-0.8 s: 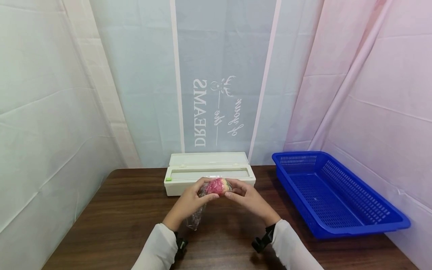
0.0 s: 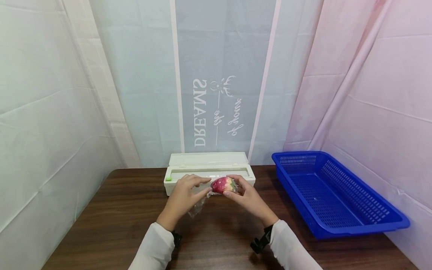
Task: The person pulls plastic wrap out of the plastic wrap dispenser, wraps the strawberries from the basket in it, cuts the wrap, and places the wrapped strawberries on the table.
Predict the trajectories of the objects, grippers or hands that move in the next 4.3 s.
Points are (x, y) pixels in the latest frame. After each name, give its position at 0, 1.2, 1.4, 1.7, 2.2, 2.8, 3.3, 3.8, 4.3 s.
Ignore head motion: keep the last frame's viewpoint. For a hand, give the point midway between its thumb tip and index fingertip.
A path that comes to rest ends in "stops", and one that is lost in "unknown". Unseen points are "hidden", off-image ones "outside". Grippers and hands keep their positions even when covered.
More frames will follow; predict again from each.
left hand: (213, 187) (213, 189) (214, 190) (215, 190) (216, 188) (217, 185) (221, 185) stops

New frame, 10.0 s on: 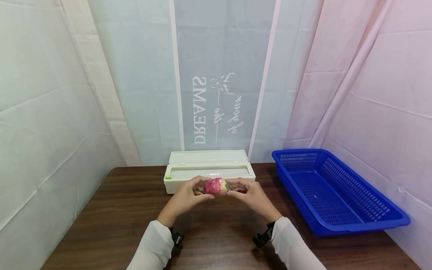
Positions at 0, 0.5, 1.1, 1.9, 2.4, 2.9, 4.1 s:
strawberry in clear plastic wrap: (217, 186) (216, 188) (216, 189) (217, 191) (217, 193) (217, 205) hidden
left hand: (216, 191) (215, 193) (216, 193) (214, 193) (214, 197) (213, 210) unknown
right hand: (230, 190) (229, 191) (230, 192) (230, 194) (228, 196) (226, 207) unknown

